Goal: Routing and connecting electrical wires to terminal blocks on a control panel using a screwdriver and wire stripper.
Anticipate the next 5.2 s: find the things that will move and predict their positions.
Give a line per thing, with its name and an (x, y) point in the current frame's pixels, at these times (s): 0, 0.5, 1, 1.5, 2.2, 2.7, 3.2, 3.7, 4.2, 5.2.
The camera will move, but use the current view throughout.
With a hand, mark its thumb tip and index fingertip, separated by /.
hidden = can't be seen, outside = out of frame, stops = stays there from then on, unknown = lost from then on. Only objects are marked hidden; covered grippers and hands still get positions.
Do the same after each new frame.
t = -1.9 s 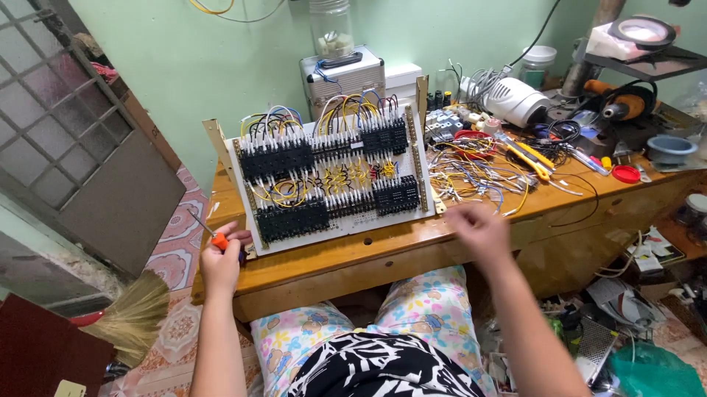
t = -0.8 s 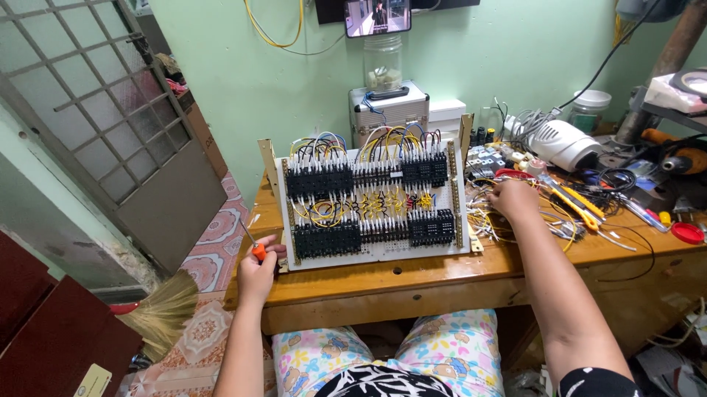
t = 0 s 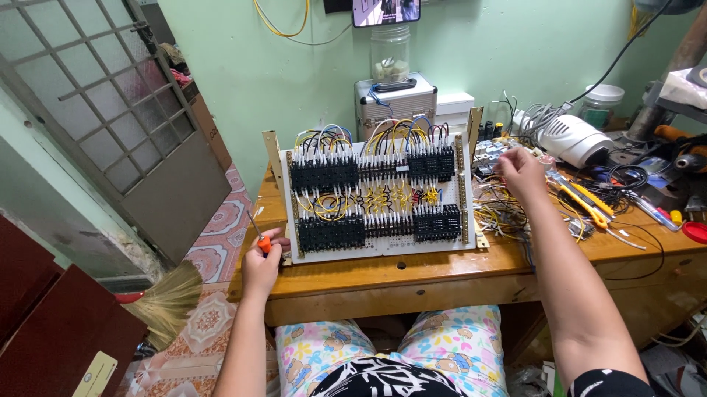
orange and blue screwdriver: (264, 243) (265, 242) (268, 243) (269, 242) (258, 240) (262, 238) (271, 236) (274, 237) (274, 237) (303, 293)
short black wire with white ends: (504, 163) (511, 128) (369, 189) (335, 206) (338, 212) (334, 209) (375, 213) (375, 215) (359, 227) (339, 331)
left hand: (276, 250)/(281, 232) (277, 249)/(282, 231) (279, 248)/(284, 230) (279, 246)/(284, 229) (267, 235)/(262, 223) (268, 242)/(255, 229) (274, 240)/(269, 229) (278, 242)/(273, 230) (280, 242)/(274, 229) (321, 302)/(311, 283)
right hand: (497, 161)/(497, 157) (522, 117)/(518, 117) (359, 188)/(358, 181) (327, 200)/(326, 201) (332, 203)/(330, 205) (331, 198)/(329, 204) (367, 204)/(364, 203) (363, 207)/(364, 204) (342, 220)/(344, 218) (323, 313)/(327, 322)

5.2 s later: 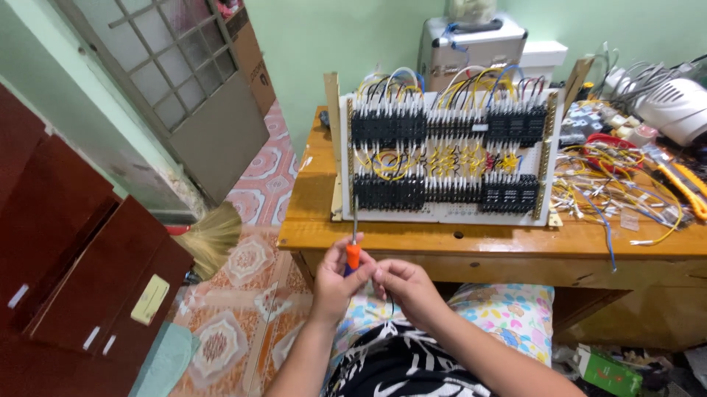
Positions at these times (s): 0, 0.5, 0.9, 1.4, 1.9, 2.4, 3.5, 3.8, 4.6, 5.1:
orange and blue screwdriver: (353, 253) (320, 257) (318, 253) (362, 265) (367, 284) (374, 284) (378, 286) (378, 287) (379, 287) (360, 290)
short black wire with white ends: (389, 296) (367, 290) (361, 306) (386, 305) (429, 268) (421, 273) (434, 176) (403, 165) (425, 178) (390, 301)
left hand: (373, 265)/(362, 243) (349, 264)/(330, 246) (346, 268)/(331, 242) (383, 268)/(372, 253) (377, 286)/(379, 277) (385, 286)/(386, 276) (388, 289)/(390, 278) (389, 289)/(390, 278) (390, 290)/(391, 279) (379, 288)/(380, 282)
right hand: (374, 275)/(377, 284) (382, 311)/(377, 311) (394, 331)/(374, 319) (398, 343)/(392, 337) (425, 310)/(420, 302) (424, 310)/(417, 302) (426, 166)/(424, 157) (420, 166)/(422, 154) (445, 194)/(447, 187) (409, 315)/(413, 314)

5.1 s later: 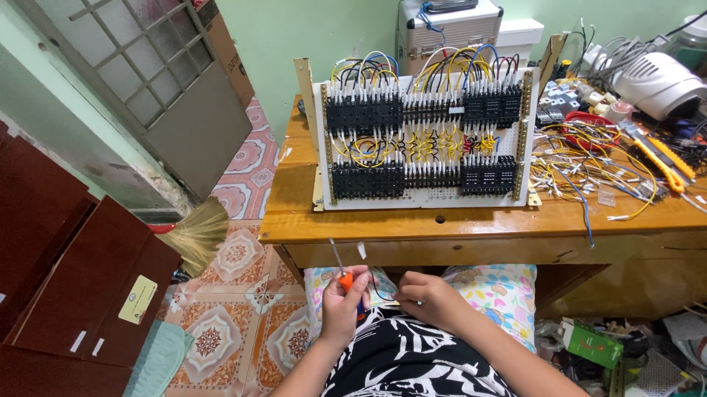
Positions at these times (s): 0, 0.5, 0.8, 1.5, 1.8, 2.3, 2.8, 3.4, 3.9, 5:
orange and blue screwdriver: (346, 281) (351, 286) (345, 284) (343, 286) (355, 290) (345, 287) (357, 291) (339, 286) (304, 231) (329, 210)
short black wire with white ends: (377, 290) (378, 289) (374, 289) (376, 292) (379, 292) (381, 293) (392, 301) (361, 282) (347, 243) (343, 248)
left hand: (364, 277)/(366, 271) (376, 285)/(372, 273) (371, 280)/(364, 275) (367, 281)/(354, 289) (380, 289)/(367, 293) (370, 282)/(355, 289) (386, 293)/(369, 295) (363, 281)/(349, 289) (305, 246)/(298, 225) (332, 211)/(321, 208)
right hand: (396, 302)/(400, 301) (399, 301)/(396, 300) (397, 303)/(394, 302) (404, 298)/(398, 294) (417, 274)/(408, 269) (402, 292)/(398, 295) (402, 289)/(397, 288) (354, 267)/(352, 268) (339, 209)/(340, 207) (338, 212)/(341, 210)

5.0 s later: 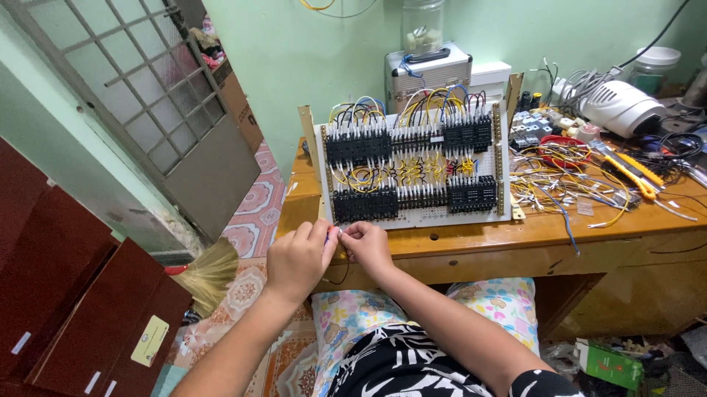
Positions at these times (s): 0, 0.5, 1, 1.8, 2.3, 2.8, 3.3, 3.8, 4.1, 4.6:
short black wire with white ends: (346, 271) (344, 270) (344, 265) (342, 270) (343, 269) (345, 265) (343, 271) (340, 270) (339, 266) (343, 255)
left hand: (333, 232)/(323, 230) (329, 239)/(323, 214) (335, 242)/(331, 206) (333, 230)/(329, 204) (336, 242)/(323, 206) (339, 239)/(329, 213) (330, 226)/(316, 211) stops

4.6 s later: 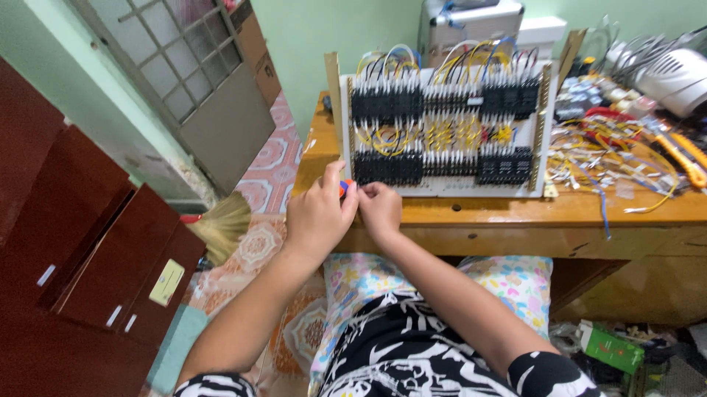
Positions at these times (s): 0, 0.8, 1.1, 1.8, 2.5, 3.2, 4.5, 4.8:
left hand: (353, 189)/(342, 165) (354, 184)/(348, 156) (356, 192)/(349, 159) (348, 198)/(340, 175) (354, 203)/(354, 178) (360, 203)/(350, 184) (340, 184)/(334, 161) (336, 186)/(329, 156)

